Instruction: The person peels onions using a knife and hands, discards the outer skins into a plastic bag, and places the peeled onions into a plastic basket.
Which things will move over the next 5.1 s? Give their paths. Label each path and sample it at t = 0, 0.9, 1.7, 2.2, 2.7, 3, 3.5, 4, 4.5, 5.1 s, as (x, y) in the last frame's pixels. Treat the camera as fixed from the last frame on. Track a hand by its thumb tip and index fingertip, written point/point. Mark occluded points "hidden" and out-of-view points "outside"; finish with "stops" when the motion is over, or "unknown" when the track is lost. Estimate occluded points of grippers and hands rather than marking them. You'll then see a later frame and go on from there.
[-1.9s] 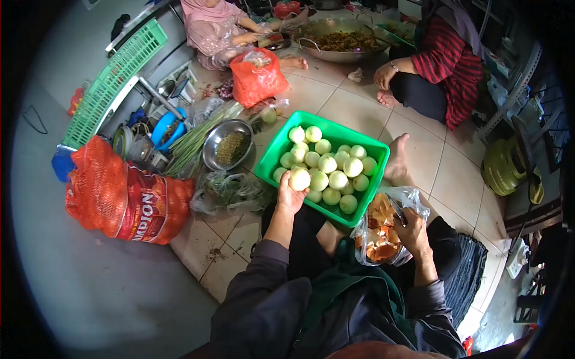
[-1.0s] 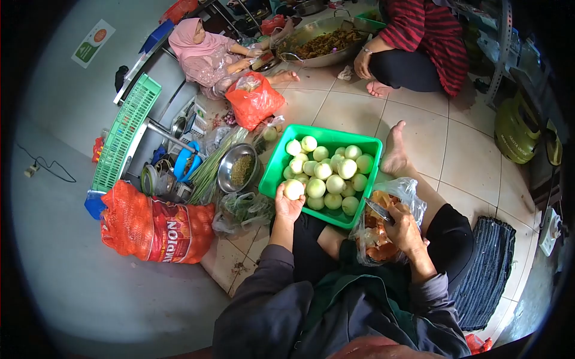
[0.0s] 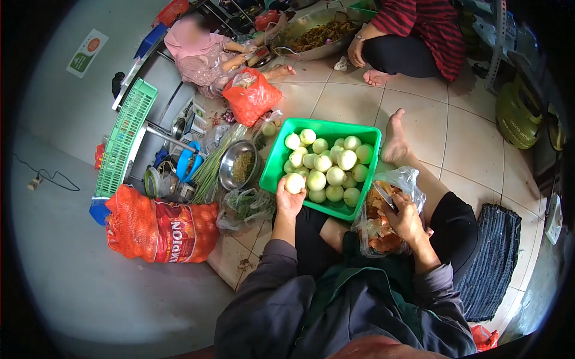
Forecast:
pale peeled onion: (295, 183) (294, 183) (322, 175) (343, 174) (351, 183) (361, 191) (361, 194) (364, 200) (361, 198) (360, 196)
small kitchen knife: (385, 197) (388, 197) (394, 198) (394, 194) (380, 194) (372, 202) (367, 204) (378, 194) (366, 206) (371, 198)
left hand: (282, 177)/(291, 174) (282, 177)/(291, 174) (297, 168)/(322, 159) (326, 169)/(348, 160) (332, 169)/(358, 174) (343, 173)/(367, 186) (348, 175)/(369, 195) (351, 179)/(369, 196) (349, 179)/(367, 198) (351, 179)/(366, 193)
right hand: (387, 211)/(388, 190) (384, 210)/(387, 190) (389, 204)/(391, 201) (388, 206)/(386, 200) (388, 207)/(384, 186) (382, 215)/(379, 191) (380, 216)/(374, 195) (385, 210)/(381, 191) (380, 218)/(372, 198) (381, 210)/(373, 195)

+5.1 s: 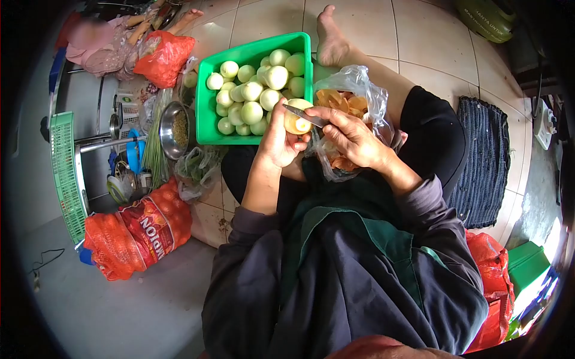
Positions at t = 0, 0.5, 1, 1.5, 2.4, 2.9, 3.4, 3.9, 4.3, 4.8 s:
pale peeled onion: (298, 117) (299, 116) (299, 120) (297, 116) (303, 118) (278, 111) (283, 104) (298, 103) (302, 103) (300, 110)
small kitchen knife: (307, 117) (311, 114) (308, 121) (308, 116) (318, 99) (337, 99) (319, 108) (316, 107) (323, 101) (318, 104)
left hand: (279, 100)/(305, 111) (276, 97)/(308, 112) (278, 100)/(308, 118) (283, 104)/(301, 110) (298, 118)/(291, 101) (250, 111)/(272, 87) (264, 103)/(278, 83) (282, 107)/(293, 88) (296, 109)/(292, 86) (300, 108)/(289, 91)
right hand: (327, 129)/(310, 112) (332, 127)/(317, 105) (331, 134)/(313, 112) (327, 129)/(312, 110) (331, 114)/(321, 99) (346, 109)/(336, 96) (334, 121)/(323, 99) stops

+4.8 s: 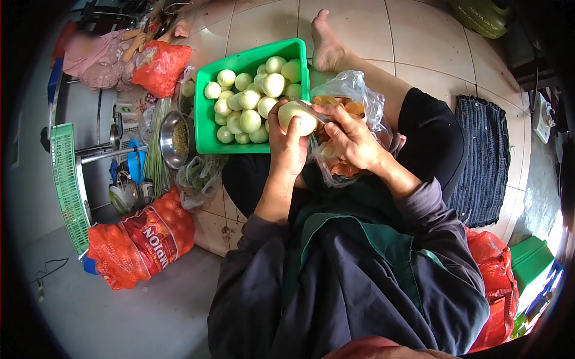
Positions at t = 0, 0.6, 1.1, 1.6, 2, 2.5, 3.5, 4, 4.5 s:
small kitchen knife: (314, 112) (311, 116) (320, 98) (314, 112) (327, 99) (309, 119) (315, 117) (322, 98) (310, 117)
right hand: (329, 126)/(318, 105) (329, 130)/(317, 108) (334, 112)/(323, 105) (329, 125)/(319, 108) (337, 117)/(326, 101) (328, 132)/(315, 109) (329, 127)/(317, 109) (332, 114)/(321, 102) (327, 131)/(314, 113)

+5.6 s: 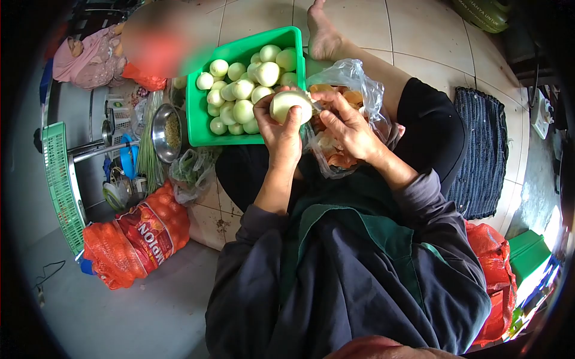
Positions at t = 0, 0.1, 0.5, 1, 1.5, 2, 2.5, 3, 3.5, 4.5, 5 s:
pale peeled onion: (291, 107) (295, 109) (289, 105) (301, 111) (302, 106) (286, 111) (261, 105) (268, 103) (266, 100) (291, 109) (294, 107)
small kitchen knife: (307, 99) (312, 91) (315, 91) (315, 88) (326, 90) (322, 95) (307, 106) (321, 109) (318, 108) (310, 115) (308, 120)
left hand: (297, 109)/(273, 94) (298, 110)/(276, 95) (260, 102)/(281, 86) (276, 98)/(310, 95) (303, 116)/(289, 90) (262, 114)/(282, 92) (235, 102)/(258, 89) (243, 105)/(262, 88) (241, 105)/(264, 84) (268, 105)/(293, 97) (293, 116)/(294, 100)
right hand: (324, 115)/(315, 97) (326, 109)/(317, 94) (328, 106)/(320, 95) (330, 108)/(323, 90) (334, 100)/(329, 85) (332, 108)/(329, 93) (329, 120)/(317, 111) (340, 123)/(322, 112) (339, 119)/(330, 108) (331, 124)/(314, 99) (328, 130)/(312, 103)

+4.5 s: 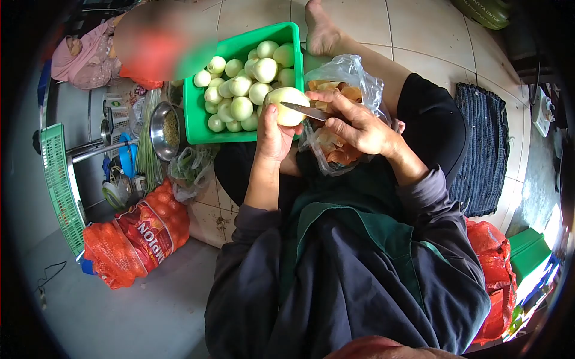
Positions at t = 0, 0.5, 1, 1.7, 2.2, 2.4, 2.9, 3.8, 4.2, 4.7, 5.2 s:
pale peeled onion: (288, 106) (291, 104) (292, 109) (296, 110) (296, 107) (292, 105) (300, 106) (294, 106) (296, 111) (291, 104) (290, 112)
small kitchen knife: (307, 111) (305, 117) (305, 115) (310, 108) (311, 95) (311, 110) (313, 91) (319, 106) (321, 104) (316, 99) (332, 89)
left hand: (265, 102)/(290, 93) (290, 113)/(292, 96) (294, 112)/(296, 98) (296, 119)/(297, 94) (305, 115)/(294, 89) (301, 113)/(286, 89) (309, 117)/(293, 89) (292, 119)/(285, 84) (300, 114)/(292, 90) (292, 104)/(283, 87) (282, 117)/(287, 87)
right hand: (329, 121)/(312, 95) (326, 127)/(309, 100) (326, 126)/(310, 98) (328, 118)/(312, 96) (330, 110)/(319, 88) (328, 117)/(314, 92) (331, 104)/(318, 86) (331, 113)/(319, 91) (326, 110)/(315, 97) (328, 107)/(318, 99) (338, 97)/(334, 91)

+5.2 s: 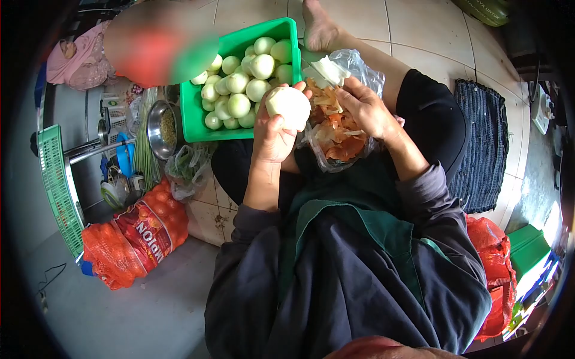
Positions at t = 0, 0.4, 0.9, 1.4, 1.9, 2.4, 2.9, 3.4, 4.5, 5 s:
pale peeled onion: (288, 108) (279, 99) (295, 104) (299, 105) (288, 104) (289, 107) (294, 104) (281, 104) (296, 100) (279, 101)
small kitchen knife: (331, 84) (319, 106) (307, 101) (315, 98) (303, 102) (307, 98) (312, 97) (335, 83) (305, 112) (326, 82)
left hand: (280, 114)/(285, 83) (282, 106)/(270, 81) (312, 113)/(290, 85) (309, 115)/(293, 85) (290, 106)/(284, 84) (291, 112)/(285, 84) (290, 111)/(290, 83) (259, 104)/(283, 87) (298, 111)/(288, 85) (252, 100)/(280, 83)
right hand: (337, 93)/(333, 87) (346, 114)/(334, 99) (329, 115)/(313, 89) (327, 105)/(311, 90) (322, 116)/(307, 88) (325, 109)/(310, 86) (329, 107)/(315, 79) (345, 89)/(328, 69) (328, 120)/(310, 91) (342, 96)/(326, 84)

